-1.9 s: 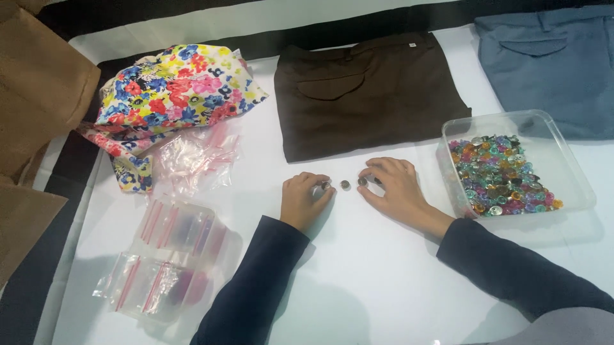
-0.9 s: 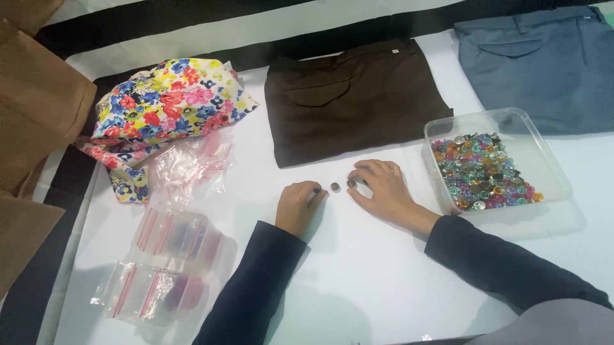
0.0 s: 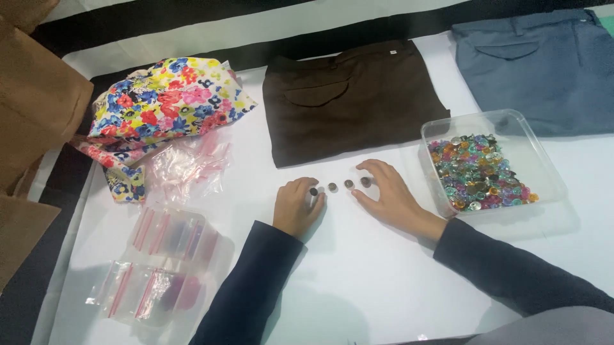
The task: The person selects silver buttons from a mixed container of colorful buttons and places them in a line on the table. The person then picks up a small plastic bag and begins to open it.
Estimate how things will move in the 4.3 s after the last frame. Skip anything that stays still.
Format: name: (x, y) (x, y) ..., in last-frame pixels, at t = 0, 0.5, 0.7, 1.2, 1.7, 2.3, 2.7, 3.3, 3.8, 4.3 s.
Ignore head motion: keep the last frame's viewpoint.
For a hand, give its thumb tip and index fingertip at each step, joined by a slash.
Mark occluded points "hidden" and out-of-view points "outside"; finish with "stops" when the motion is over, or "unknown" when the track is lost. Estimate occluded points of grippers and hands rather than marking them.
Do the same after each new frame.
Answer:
silver button: hidden hidden hidden hidden hidden hidden hidden (479, 153) (379, 177) (300, 192)
left hand: (323, 195)/(316, 185) (360, 190)/(360, 177) (456, 195)/(461, 167) (473, 207)/(462, 164) (461, 173)/(457, 169) (491, 166)/(483, 139) (484, 170)/(478, 164) (480, 158)/(478, 151) (373, 182)/(376, 173) (298, 191)/(300, 187)
right hand: (354, 193)/(357, 169) (445, 171)/(446, 145) (473, 194)/(467, 155) (483, 197)/(466, 163) (496, 173)/(481, 159) (506, 160)/(487, 147) (498, 171)/(485, 157) (482, 159)/(476, 153) (382, 180)/(377, 180) (330, 187)/(330, 178)

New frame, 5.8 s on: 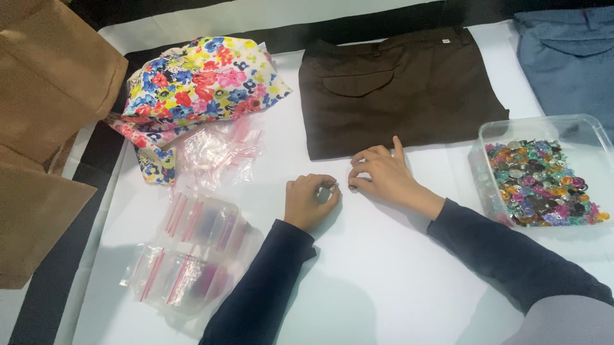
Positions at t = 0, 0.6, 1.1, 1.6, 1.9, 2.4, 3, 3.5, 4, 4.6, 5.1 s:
silver button: (328, 185) (334, 188) (346, 192) stops
silver button: hidden hidden hidden hidden hidden hidden hidden hidden hidden (547, 159) (435, 217)
left hand: (338, 191)/(335, 182) (339, 193)/(335, 183) (318, 172)/(319, 164) (548, 213)/(551, 199) (524, 217)/(518, 181) (517, 197)/(511, 184) (552, 186)/(563, 150) (574, 189)/(573, 183) (577, 169)/(567, 170) (541, 162)/(536, 159) (433, 219)/(429, 217)
right hand: (350, 183)/(353, 181) (356, 172)/(359, 170) (444, 174)/(442, 158) (547, 228)/(540, 202) (559, 225)/(542, 173) (558, 200)/(544, 169) (571, 174)/(539, 172) (561, 194)/(540, 189) (564, 195)/(552, 164) (554, 164)/(547, 160) (443, 218)/(439, 223)

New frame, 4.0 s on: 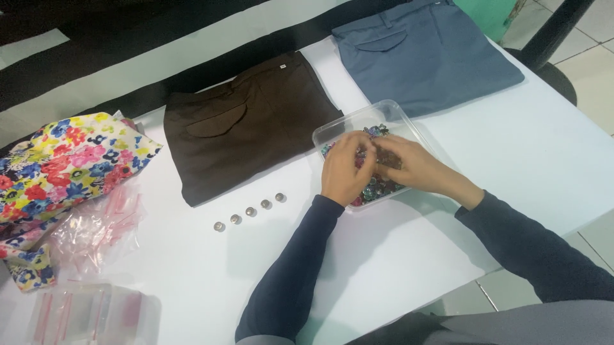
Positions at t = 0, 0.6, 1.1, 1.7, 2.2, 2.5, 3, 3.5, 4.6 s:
silver button: hidden (342, 148) (299, 219) (292, 205) stops
left hand: (373, 146)/(372, 148) (340, 151)/(339, 149) (301, 221)/(297, 220) (292, 210)/(287, 211) (294, 212)/(289, 207) (291, 211)/(285, 207) (390, 202)/(371, 162) (387, 198)/(374, 148) (372, 165)/(368, 147)
right hand: (377, 168)/(363, 146) (344, 151)/(342, 148) (302, 219)/(303, 223) (296, 204)/(301, 207) (294, 200)/(299, 200) (304, 228)/(300, 209) (375, 185)/(370, 158) (384, 196)/(369, 157) (383, 157)/(370, 150)

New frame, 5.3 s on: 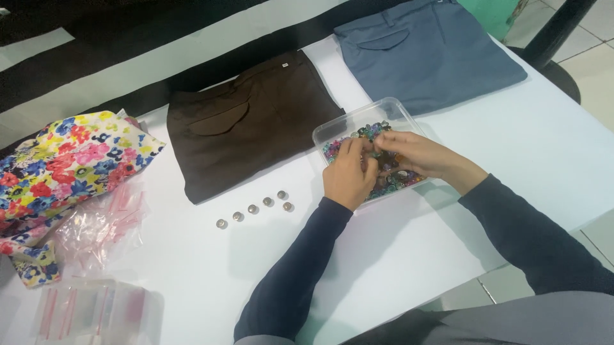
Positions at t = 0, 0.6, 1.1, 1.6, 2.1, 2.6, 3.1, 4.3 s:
silver button: hidden hidden hidden (360, 152) (294, 214) (280, 210) stops
left hand: (368, 159)/(369, 151) (370, 176)/(367, 167) (361, 159)/(364, 150) (360, 156)/(364, 153) (297, 221)/(297, 216) (280, 216)/(281, 212) stops
right hand: (378, 140)/(374, 155) (385, 184)/(379, 173) (376, 161)/(369, 155) (366, 160)/(358, 147) (297, 221)/(292, 214) (285, 210)/(286, 197) stops

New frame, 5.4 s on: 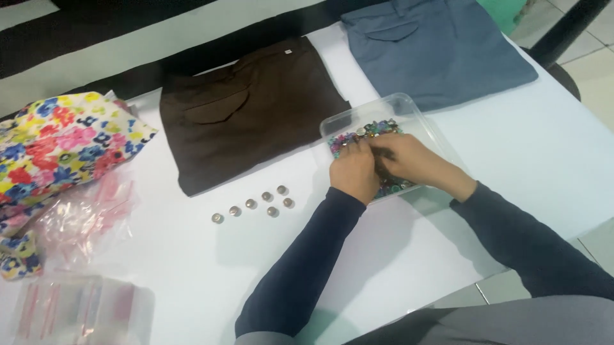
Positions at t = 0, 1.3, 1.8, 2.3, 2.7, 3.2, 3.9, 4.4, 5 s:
silver button: hidden (357, 138) (259, 207) (259, 218) (256, 218) (259, 218) (256, 225) stops
left hand: (368, 168)/(362, 151) (353, 147)/(356, 139) (257, 211)/(256, 204) (256, 224)/(260, 215) (254, 222)/(257, 214) (259, 222)/(257, 214) (262, 221)/(260, 213) (379, 189)/(372, 143) (367, 173)/(359, 162)
right hand: (378, 158)/(362, 147) (357, 148)/(349, 133) (279, 216)/(268, 202) (275, 216)/(277, 200) (276, 215)/(277, 203) (278, 214)/(279, 202) (319, 201)/(311, 188) (370, 183)/(363, 138) (384, 169)/(371, 148)

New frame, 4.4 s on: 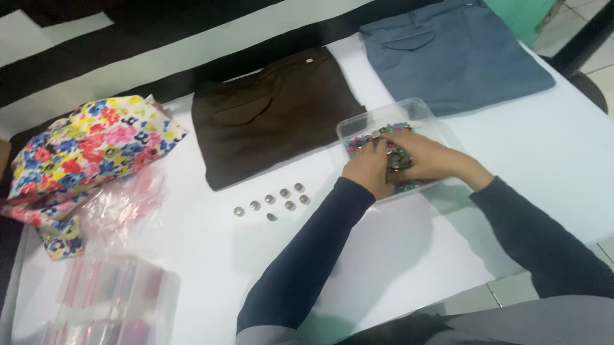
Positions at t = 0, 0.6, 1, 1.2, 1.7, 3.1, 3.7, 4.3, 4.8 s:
silver button: hidden hidden hidden hidden hidden hidden (362, 144) (264, 216) (266, 211)
left hand: (390, 186)/(383, 143) (379, 173)/(371, 162) (380, 151)/(378, 144) (381, 150)/(377, 137) (401, 151)/(391, 144) (404, 156)/(404, 148) (362, 149)/(358, 145) (261, 216)/(266, 211) (264, 211)/(264, 209)
right hand: (381, 179)/(375, 137) (395, 168)/(383, 148) (392, 151)/(383, 144) (397, 151)/(388, 141) (407, 150)/(395, 143) (396, 154)/(381, 138) (366, 149)/(362, 143) (285, 210)/(282, 202) (279, 202)/(280, 202)

